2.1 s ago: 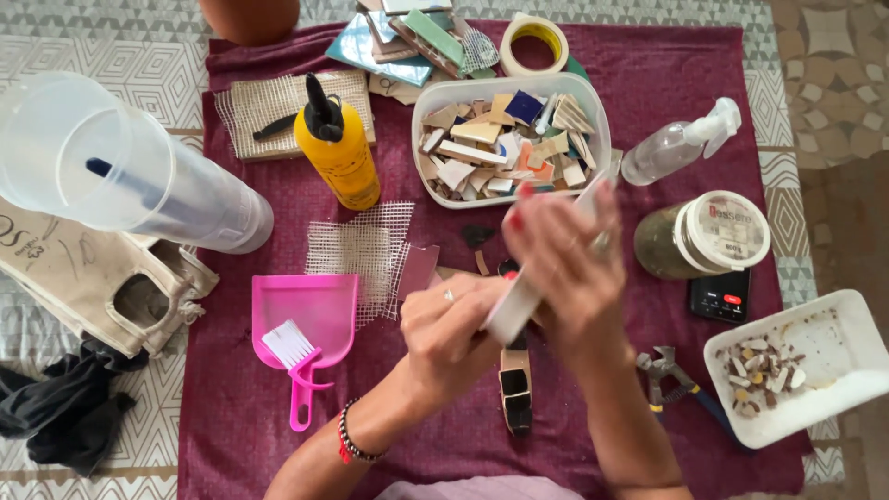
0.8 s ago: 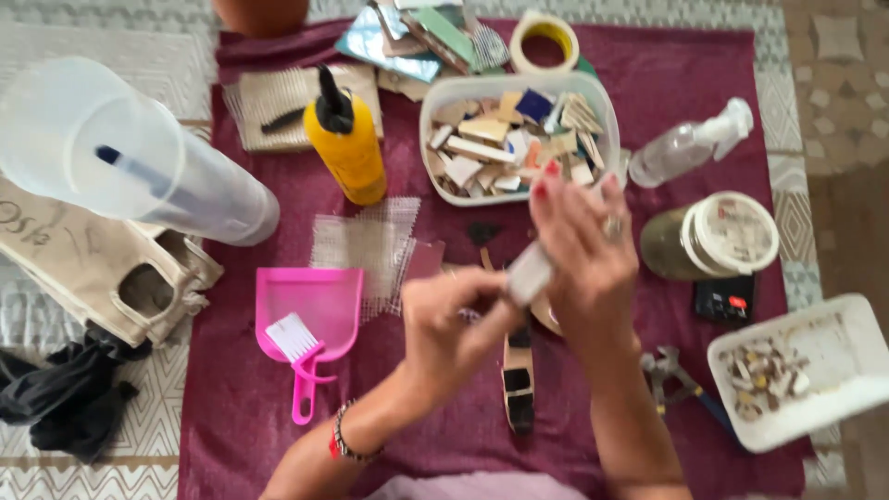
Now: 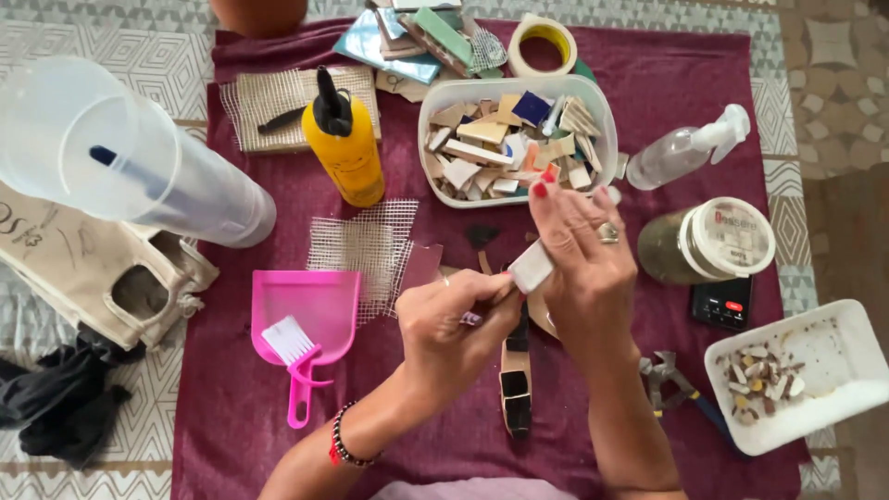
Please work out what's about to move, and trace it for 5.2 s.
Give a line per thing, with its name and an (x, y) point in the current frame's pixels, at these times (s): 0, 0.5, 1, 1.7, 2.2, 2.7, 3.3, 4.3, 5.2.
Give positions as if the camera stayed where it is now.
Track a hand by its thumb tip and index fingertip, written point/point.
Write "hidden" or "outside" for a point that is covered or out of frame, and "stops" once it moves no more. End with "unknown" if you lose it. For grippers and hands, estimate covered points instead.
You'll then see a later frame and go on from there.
white-grey sanding stone: (563, 236) (599, 205) (591, 196) (581, 209) (578, 224) (578, 243) (574, 228) (531, 270) (617, 472)
small black tile piece: (501, 293) (503, 274) (507, 274) (491, 271) (504, 272) (508, 268) (502, 270) hidden (554, 367)
left hand: (522, 290)/(516, 294) (512, 283)/(511, 284) (511, 291)/(523, 269) (517, 281)/(511, 249) (513, 277)/(524, 260) (509, 276)/(531, 258) (496, 276)/(519, 271) (502, 285)/(515, 283) (556, 383)/(552, 367)
right hand: (552, 226)/(527, 188) (604, 206)/(577, 156) (587, 218)/(587, 181) (589, 240)/(572, 187) (586, 248)/(578, 212) (580, 267)/(568, 239) (579, 247)/(559, 230) (526, 288)/(512, 264) (567, 396)/(596, 379)

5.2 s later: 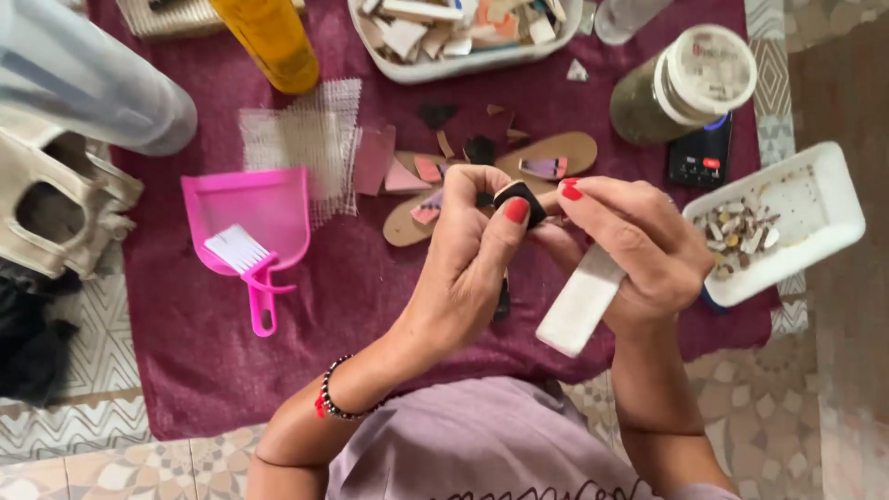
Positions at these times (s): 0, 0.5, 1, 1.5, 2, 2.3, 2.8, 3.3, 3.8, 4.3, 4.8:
white-grey sanding stone: (589, 289) (604, 278) (530, 273) (530, 276) (529, 279) (528, 279) (543, 284) (536, 305) (564, 219) (553, 87) (444, 129)
small black tile piece: (518, 203) (550, 219) (491, 240) stops
small black tile piece: (489, 263) (489, 263) (489, 263) (489, 263) (489, 263) (489, 263) (489, 263) (489, 263) (471, 222) (452, 128) hidden
left hand: (517, 205)/(515, 200) (470, 239)/(466, 222) (470, 276)/(463, 250) (475, 274)/(466, 247) (474, 278)/(463, 249) (473, 277)/(462, 245) (457, 274)/(445, 236) (490, 275)/(462, 248) (471, 225)/(465, 208) (462, 135)/(463, 100) (442, 145)/(439, 119)
right hand: (532, 225)/(562, 194) (554, 229)/(561, 226) (510, 243)/(499, 244) (510, 248)/(503, 243) (510, 250)/(502, 241) (509, 253)/(501, 245) (513, 258)/(517, 249) (514, 276)/(506, 276) (533, 235)/(565, 187) (553, 129)/(561, 90) (476, 172)/(460, 130)

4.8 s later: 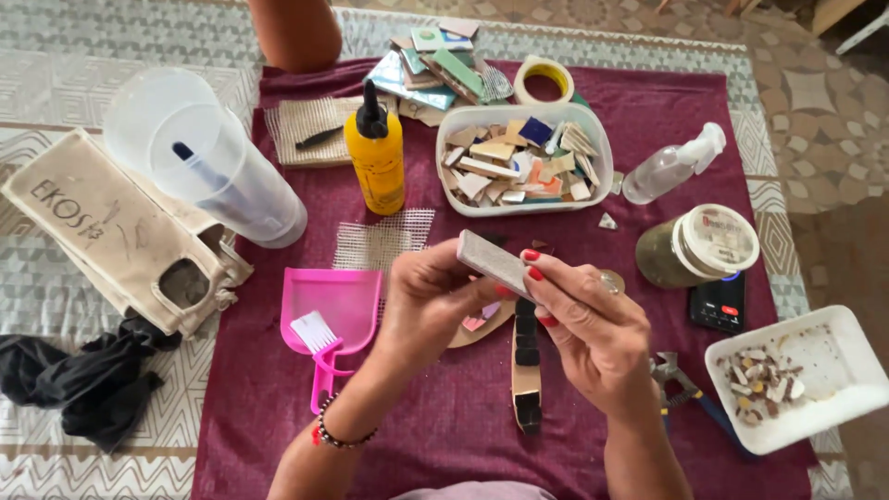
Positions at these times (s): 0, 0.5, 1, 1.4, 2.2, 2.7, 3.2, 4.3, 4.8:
white-grey sanding stone: (517, 275) (526, 277) (525, 272) (528, 269) (526, 253) (525, 254) (526, 250) (530, 259) (523, 253)
left hand: (515, 286)/(514, 268) (517, 287)/(515, 271) (499, 274)/(499, 249) (527, 293)/(530, 272) (524, 272)/(515, 259) (524, 272)/(518, 256) (523, 264)/(518, 248) (511, 288)/(499, 276) (502, 258)/(506, 248)
right hand: (537, 307)/(529, 278) (548, 309)/(540, 280) (552, 304)/(538, 277) (550, 305)/(537, 274) (553, 289)/(539, 257) (550, 287)/(535, 254) (548, 283)/(534, 248) (566, 298)/(546, 264) (547, 293)/(535, 263)

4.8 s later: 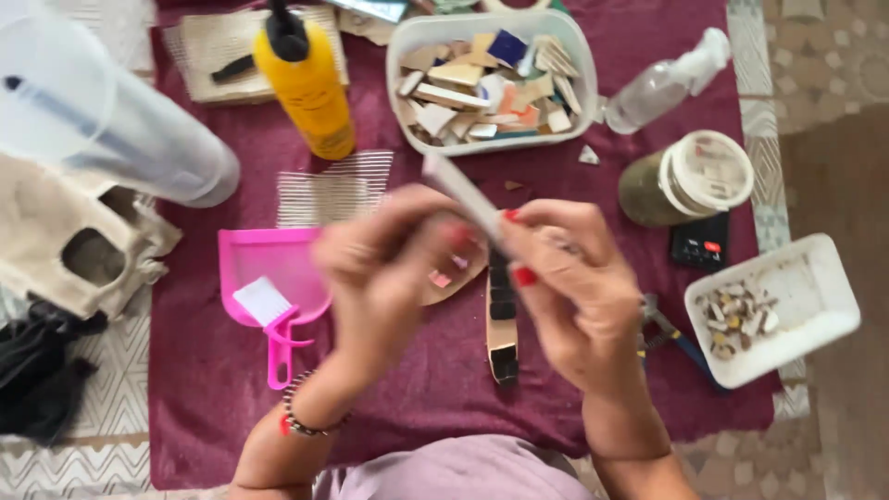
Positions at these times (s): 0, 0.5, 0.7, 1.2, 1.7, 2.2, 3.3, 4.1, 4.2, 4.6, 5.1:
white-grey sanding stone: (483, 212) (495, 214) (486, 219) (484, 214) (475, 200) (572, 172) (543, 245) (530, 236) (545, 225) (531, 240) (528, 245)
small black tile piece: hidden (460, 216) (461, 217) (464, 219) (467, 221) (418, 188) hidden hidden hidden hidden hidden
left hand: (457, 219)/(462, 208) (472, 224)/(466, 207) (460, 227)/(449, 208) (483, 243)/(478, 229) (475, 228)/(467, 212) (421, 203)/(421, 172) (484, 245)/(512, 229) (486, 247)/(508, 242) (477, 243)/(499, 224) (480, 252)/(507, 237) (480, 258)/(511, 227)
right hand: (513, 260)/(498, 223) (522, 254)/(507, 215) (519, 264)/(504, 222) (526, 262)/(507, 221) (512, 250)/(494, 209) (595, 227)/(590, 152) (540, 253)/(519, 254) (553, 264)/(501, 245) (543, 249)/(519, 238) (539, 262)/(506, 250) (536, 265)/(500, 257)

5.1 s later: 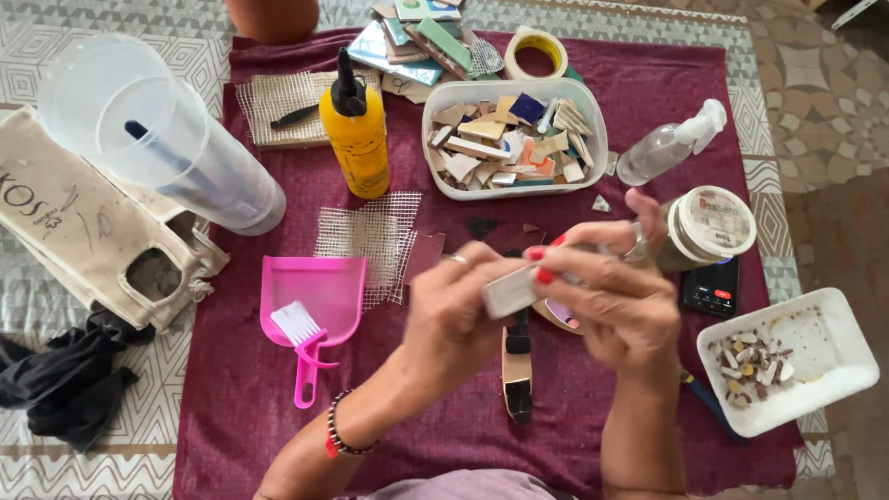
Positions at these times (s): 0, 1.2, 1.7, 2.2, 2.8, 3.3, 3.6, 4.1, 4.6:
white-grey sanding stone: (550, 278) (595, 244) (569, 261) (564, 263) (531, 274) (527, 283) (541, 286) (543, 285) (537, 292)
left hand: (505, 290)/(535, 263) (504, 273)/(516, 261) (513, 278)/(526, 267) (510, 282)/(522, 268) (508, 287)/(515, 280) (512, 292)/(520, 275) (516, 297)/(528, 270) (509, 302)/(527, 277) (518, 306)/(525, 290)
right hand: (557, 295)/(525, 288) (586, 258)/(580, 243) (573, 282)/(547, 276) (575, 294)/(528, 277) (527, 306)/(493, 295) (530, 310)/(485, 302) (551, 310)/(506, 300) (541, 309)/(514, 303) (539, 316)/(502, 308)

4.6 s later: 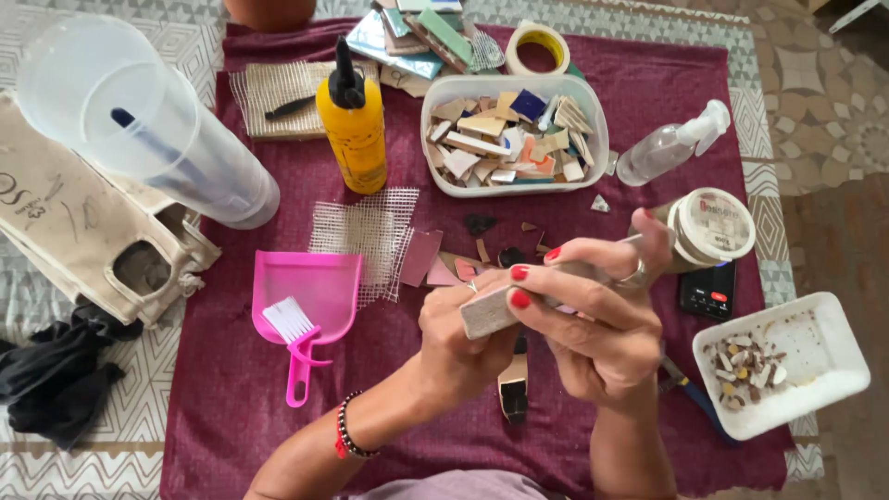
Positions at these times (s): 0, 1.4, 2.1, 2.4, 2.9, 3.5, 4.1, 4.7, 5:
white-grey sanding stone: (542, 289) (574, 277) (570, 281) (542, 287) (526, 293) (632, 227) (535, 253) (533, 258) (530, 260)
small black tile piece: hidden hidden hidden hidden hidden (496, 254) (516, 273) (507, 278) (499, 275)
left hand: (521, 303)/(528, 287) (514, 292)/(539, 274) (511, 287)/(536, 275) (524, 307)/(519, 309) (516, 314)/(511, 327) (506, 268)/(517, 248) (540, 276)/(534, 254) (541, 277)/(540, 265) (529, 277)/(530, 268)
right hand: (543, 314)/(504, 304) (560, 293)/(554, 298) (563, 293)/(544, 290) (554, 305)/(507, 304) (530, 318)/(491, 314) (632, 246)/(641, 223) (546, 284)/(541, 258) (552, 285)/(539, 265) (551, 283)/(535, 267)

